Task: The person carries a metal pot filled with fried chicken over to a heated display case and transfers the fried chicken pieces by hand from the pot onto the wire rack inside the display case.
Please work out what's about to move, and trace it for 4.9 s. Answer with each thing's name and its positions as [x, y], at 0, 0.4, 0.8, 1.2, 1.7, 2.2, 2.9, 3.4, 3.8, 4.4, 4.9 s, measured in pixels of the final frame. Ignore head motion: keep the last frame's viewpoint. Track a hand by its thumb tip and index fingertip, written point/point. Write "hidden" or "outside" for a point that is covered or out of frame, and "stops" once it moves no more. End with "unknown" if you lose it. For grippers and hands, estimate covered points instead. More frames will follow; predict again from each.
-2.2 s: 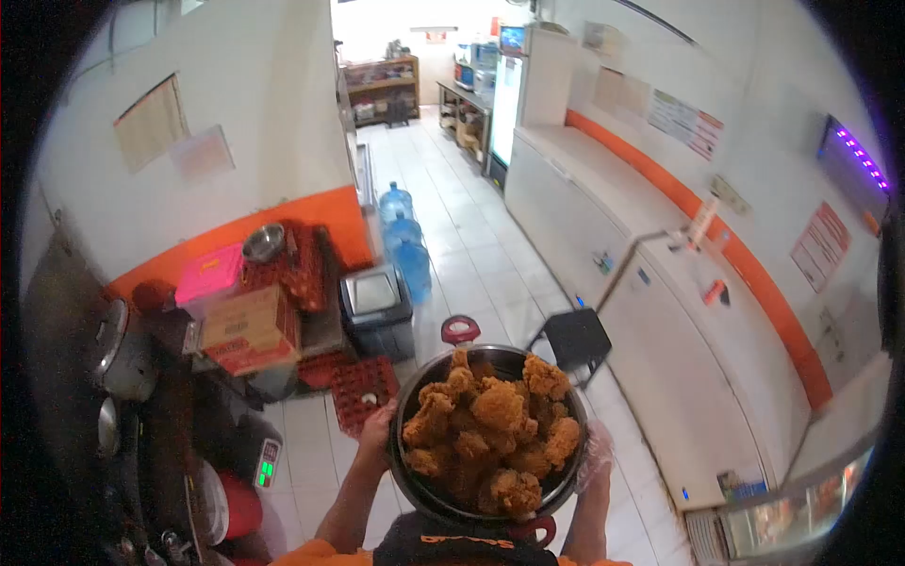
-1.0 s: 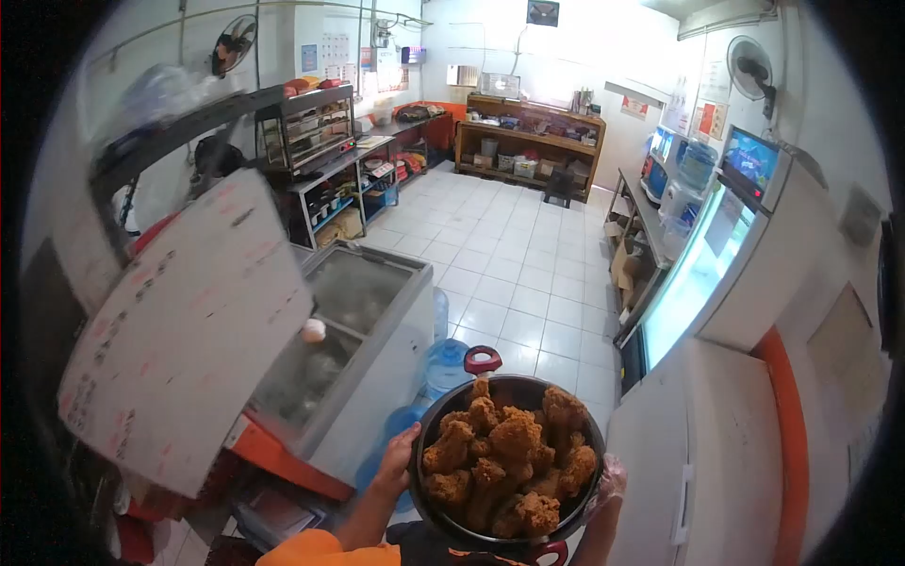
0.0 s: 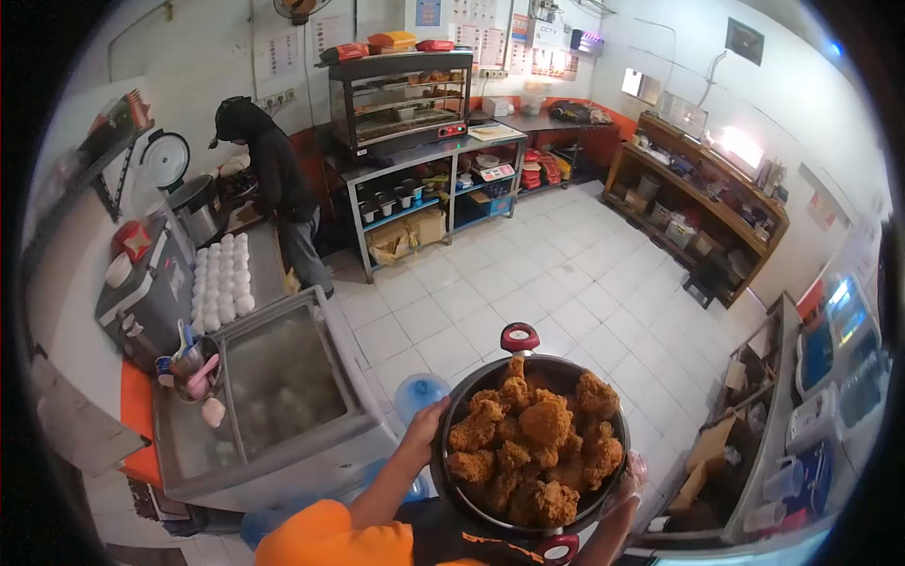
metal pot of fried chicken with red handles: [533, 447] [532, 308] [502, 212] [489, 183] [486, 178] [484, 185] [484, 181] [482, 178] [480, 169] stops
sliding glass door: [382, 109] [382, 109] [382, 109] [382, 109] [382, 109] [382, 109] [382, 109] [418, 155] [422, 144] [422, 139] [427, 131]
rounded fried chicken piece: [544, 419] [528, 288] [493, 200] [479, 175] [478, 169] [474, 178] [477, 177] hidden hidden hidden hidden
fried chicken piece: [597, 395] [556, 258] [513, 183] [490, 160] [484, 152] [475, 158] hidden hidden hidden hidden hidden
left hand: [445, 399]/[457, 405] [453, 291]/[463, 293] [442, 225]/[450, 227] [441, 185]/[446, 189] [447, 173]/[450, 174] [447, 197]/[453, 198] [473, 205]/[472, 210] [477, 205]/[472, 214] [476, 195]/[470, 206] stops
right hand: [624, 455]/[618, 456] [595, 294]/[593, 305] [552, 209]/[551, 216] [522, 174]/[521, 175] [515, 171]/[514, 175] [505, 166]/[504, 169] [452, 111]/[442, 108] [412, 108]/[404, 102] stops

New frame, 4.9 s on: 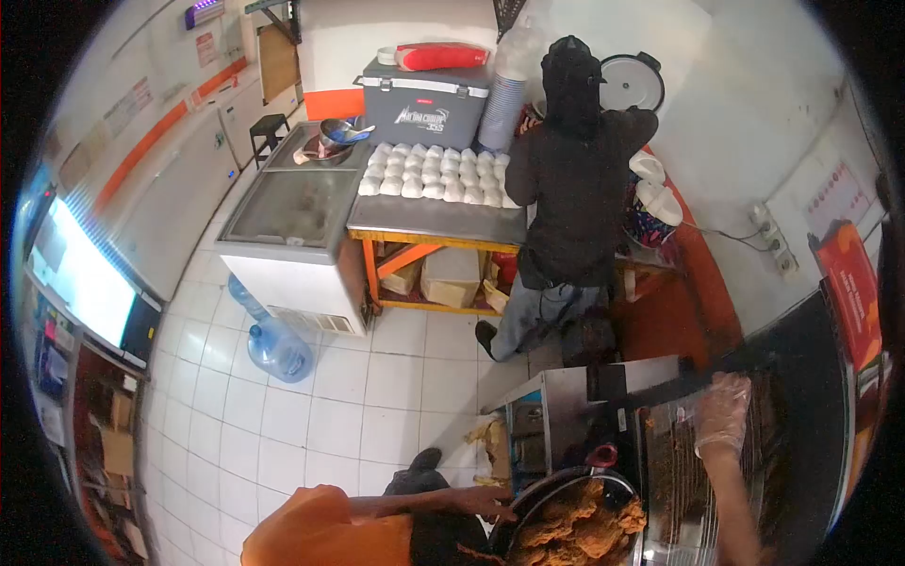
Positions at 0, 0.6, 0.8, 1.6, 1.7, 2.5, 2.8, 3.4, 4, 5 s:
sliding glass door: [703, 450] [719, 544] outside outside stops
white and red food packet: hidden [684, 410] [684, 410] [684, 410] [684, 410] [684, 410] [684, 410] [684, 410] [684, 410] [681, 438]
rounded fried chicken piece: hidden [599, 536] [596, 536] [595, 536] [595, 536] [596, 537] [594, 536] [609, 536] [689, 453] [699, 459]
right hand: [705, 403]/[718, 385] [713, 507]/[723, 494] [713, 536]/[722, 529] [734, 420]/[741, 415] [735, 419]/[741, 414] [737, 422]/[743, 415] [734, 428]/[740, 419] [594, 555]/[623, 520] [682, 452]/[695, 454] [674, 457]/[675, 453]

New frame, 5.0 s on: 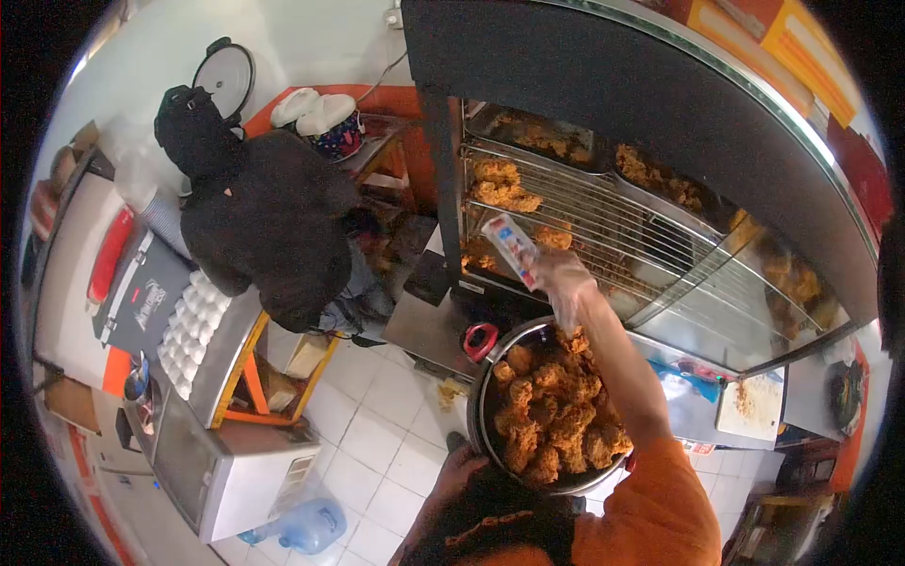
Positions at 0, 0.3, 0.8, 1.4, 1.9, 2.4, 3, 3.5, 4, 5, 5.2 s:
white and red food packet: [513, 250] [536, 300] [592, 301] [617, 304] [621, 310] [616, 311] [610, 310] [608, 310] [600, 311] [476, 323] [477, 302]
right hand: [529, 271]/[529, 264] [548, 326]/[543, 313] [596, 340]/[592, 311] [586, 378]/[609, 314] [590, 386]/[612, 318] [586, 386]/[604, 320] [580, 381]/[600, 318] [578, 382]/[598, 319] [573, 385]/[590, 324] [471, 336]/[470, 330] [476, 312]/[474, 307]

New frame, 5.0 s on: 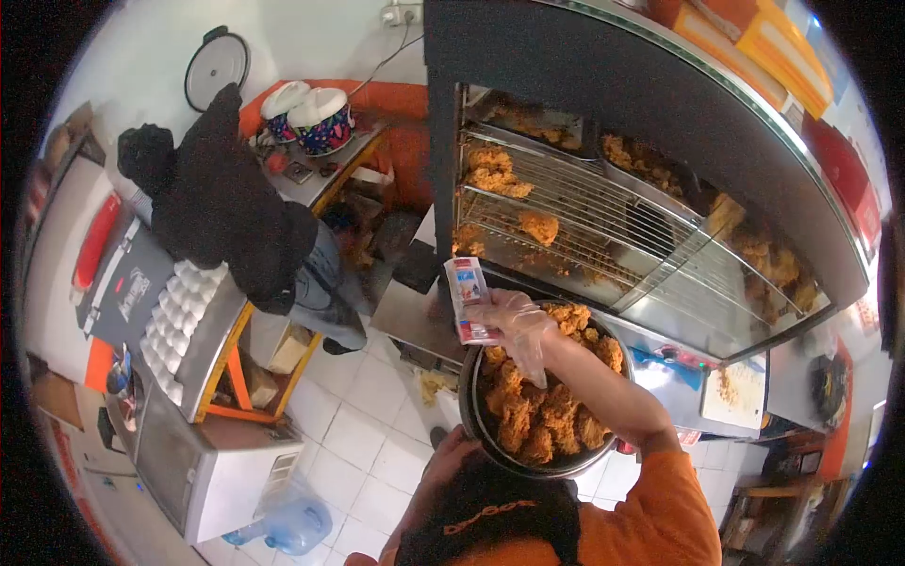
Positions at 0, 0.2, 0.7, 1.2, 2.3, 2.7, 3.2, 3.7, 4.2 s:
white and red food packet: [471, 300] [473, 280] [412, 308] hidden [421, 316] stops
fried chicken piece: [568, 317] [567, 318] [565, 319] [565, 318] [567, 324] [577, 260] [528, 169] [508, 158] [508, 158]
right hand: [467, 311]/[465, 307] [472, 287]/[469, 284] [396, 333]/[399, 325] [411, 298]/[440, 280] [568, 337]/[568, 309] [577, 262]/[578, 247] [537, 181]/[547, 157] [562, 233]/[555, 202] [581, 347]/[574, 328]

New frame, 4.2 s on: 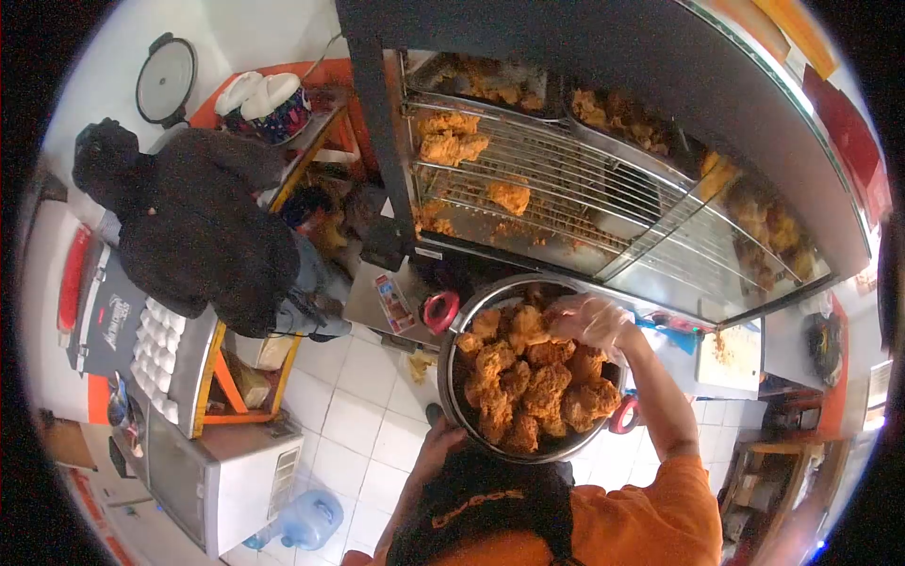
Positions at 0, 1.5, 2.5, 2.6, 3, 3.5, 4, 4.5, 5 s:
fried chicken piece: [493, 359] [486, 369] [484, 137] [484, 135] hidden hidden hidden hidden hidden
long fried chicken piece: hidden hidden hidden hidden hidden [475, 327] [524, 313] [518, 327] [508, 307]
right hand: [563, 326]/[554, 305] [489, 374]/[491, 352] [505, 128]/[521, 117] [501, 128]/[517, 118] [508, 191]/[508, 161] [469, 355]/[460, 328] [557, 303]/[553, 290] [558, 312]/[554, 301] [512, 357]/[504, 334]

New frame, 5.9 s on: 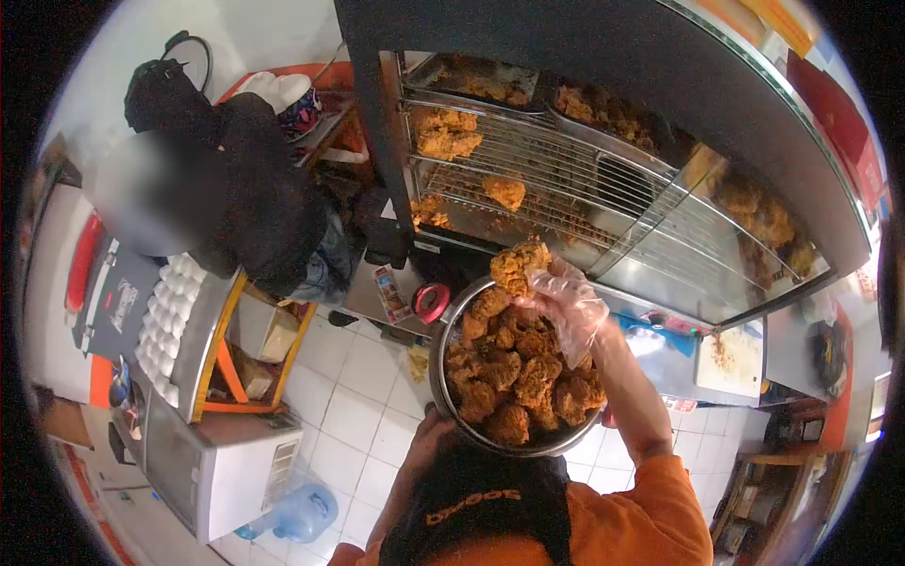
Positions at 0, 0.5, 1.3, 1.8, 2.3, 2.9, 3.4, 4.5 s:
fried chicken piece: [519, 266] [464, 186] [445, 177] stops
fried chicken piece: hidden hidden hidden [532, 335] [498, 307] [502, 164] [490, 156] [490, 156]
fried chicken piece: hidden hidden hidden hidden hidden hidden [537, 344] [539, 167]
right hand: [537, 271]/[533, 258] [458, 181]/[470, 188] [512, 161]/[498, 156] [504, 302]/[501, 284] [516, 291]/[515, 298] [505, 165]/[516, 159] [520, 241]/[513, 226] [535, 171]/[540, 148]

